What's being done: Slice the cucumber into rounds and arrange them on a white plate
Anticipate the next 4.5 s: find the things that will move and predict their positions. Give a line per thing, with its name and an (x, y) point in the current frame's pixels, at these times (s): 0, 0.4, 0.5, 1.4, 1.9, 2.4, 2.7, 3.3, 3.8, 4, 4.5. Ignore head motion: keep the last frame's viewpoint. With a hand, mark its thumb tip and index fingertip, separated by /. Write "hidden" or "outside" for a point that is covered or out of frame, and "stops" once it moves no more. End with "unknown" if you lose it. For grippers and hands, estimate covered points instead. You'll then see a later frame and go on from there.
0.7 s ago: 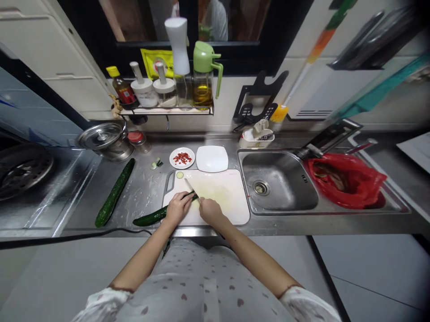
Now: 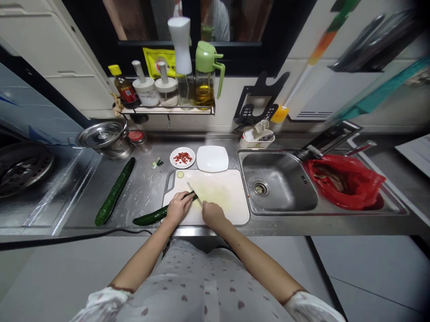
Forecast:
right hand: (206, 208)/(204, 208) (202, 204)/(199, 201) (204, 206)/(201, 204) (202, 204)/(199, 201) (205, 207)/(202, 207) (204, 206)/(201, 204) (204, 206)/(201, 204) (208, 211)/(205, 210) (204, 206)/(200, 203) (201, 203)/(198, 200) (205, 208)/(202, 205)

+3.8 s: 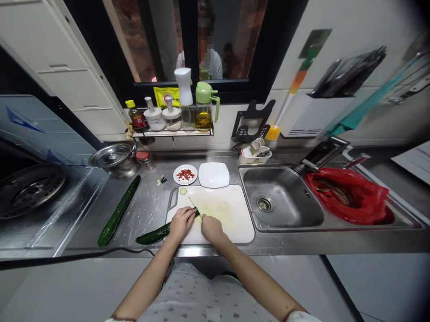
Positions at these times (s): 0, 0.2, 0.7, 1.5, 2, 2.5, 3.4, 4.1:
kitchen knife with black handle: (200, 215) (199, 212) (201, 218) (212, 219) (218, 216) (224, 218) (230, 217) (230, 217)
round cucumber slice: hidden hidden hidden (204, 210) (204, 208) (208, 209) (185, 192) (186, 191)
left hand: (194, 214)/(197, 210) (193, 214)/(197, 210) (193, 214)/(197, 210) (192, 213)/(194, 209) (199, 207)/(197, 200) (205, 208)/(206, 206) (182, 193)/(181, 191) (182, 191)/(183, 190)
right hand: (206, 223)/(203, 220) (204, 220)/(201, 217) (208, 225)/(205, 222) (218, 224)/(216, 224) (220, 222)/(218, 210) (225, 223)/(222, 212) (234, 225)/(232, 214) (234, 224)/(232, 215)

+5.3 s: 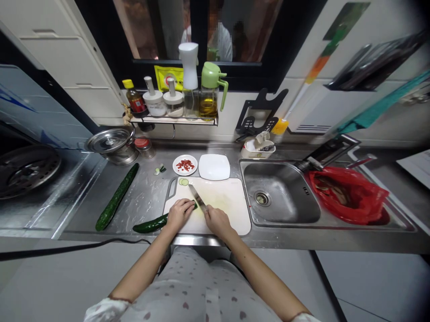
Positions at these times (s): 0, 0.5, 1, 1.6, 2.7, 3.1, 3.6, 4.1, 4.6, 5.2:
kitchen knife with black handle: (203, 205) (202, 208) (205, 213) (205, 215) (204, 215) (200, 208) (204, 215) (198, 206) (203, 214) (201, 211)
right hand: (208, 212)/(207, 211) (206, 214)/(206, 213) (209, 219)/(208, 219) (211, 222)/(209, 222) (210, 222)/(208, 222) (205, 214)/(202, 214) (209, 221)/(207, 221) (204, 213)/(201, 212) (208, 221)/(206, 221) (207, 218)/(204, 217)

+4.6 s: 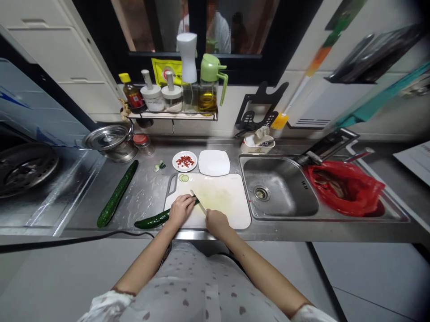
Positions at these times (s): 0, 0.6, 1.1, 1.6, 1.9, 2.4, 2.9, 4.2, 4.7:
kitchen knife with black handle: (204, 209) (202, 206) (199, 202) (202, 207) (201, 206) (199, 204) (205, 211) (204, 207) (206, 204)
right hand: (209, 216)/(207, 216) (208, 213)/(204, 212) (204, 209)/(201, 208) (207, 214)/(205, 214) (207, 213)/(204, 213) (205, 212)/(202, 211) (211, 219)/(208, 219) (208, 212)/(207, 212) (212, 210)/(210, 210)

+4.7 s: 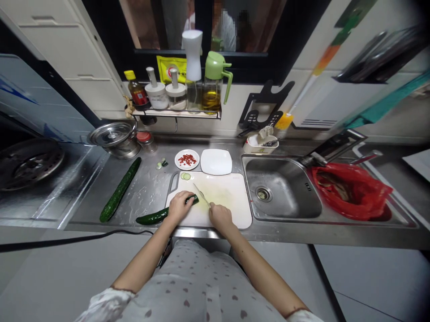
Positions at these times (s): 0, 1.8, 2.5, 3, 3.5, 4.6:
kitchen knife with black handle: (207, 203) (230, 204) (229, 202) (229, 201) (229, 201) (206, 199)
round cucumber slice: (202, 194) (192, 182) (191, 177) stops
left hand: (193, 197)/(194, 195) (189, 182)/(187, 181) (186, 177)/(187, 175) (189, 178)/(191, 177) (187, 178)/(192, 176) (194, 200)/(197, 197)
right hand: (213, 208)/(211, 209) (232, 212)/(232, 201) (232, 211)/(232, 201) (231, 209)/(231, 200) (231, 209)/(231, 200) (211, 205)/(211, 206)

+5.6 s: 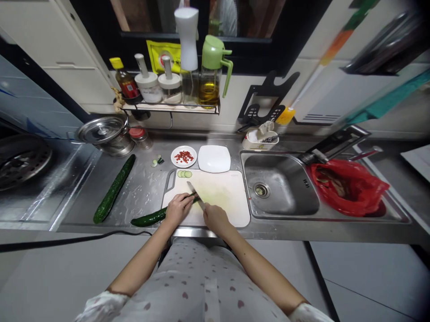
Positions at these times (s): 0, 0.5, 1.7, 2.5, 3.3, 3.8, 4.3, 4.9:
kitchen knife with black handle: (202, 204) (204, 207) (198, 200) (200, 203) (198, 202) (202, 208) (198, 201) (195, 197)
right hand: (207, 210)/(206, 211) (209, 213)/(207, 213) (203, 206)/(200, 205) (205, 210)/(202, 210) (203, 208)/(201, 207) (207, 215)/(205, 215) (204, 209)/(201, 208) (200, 204)/(198, 203)

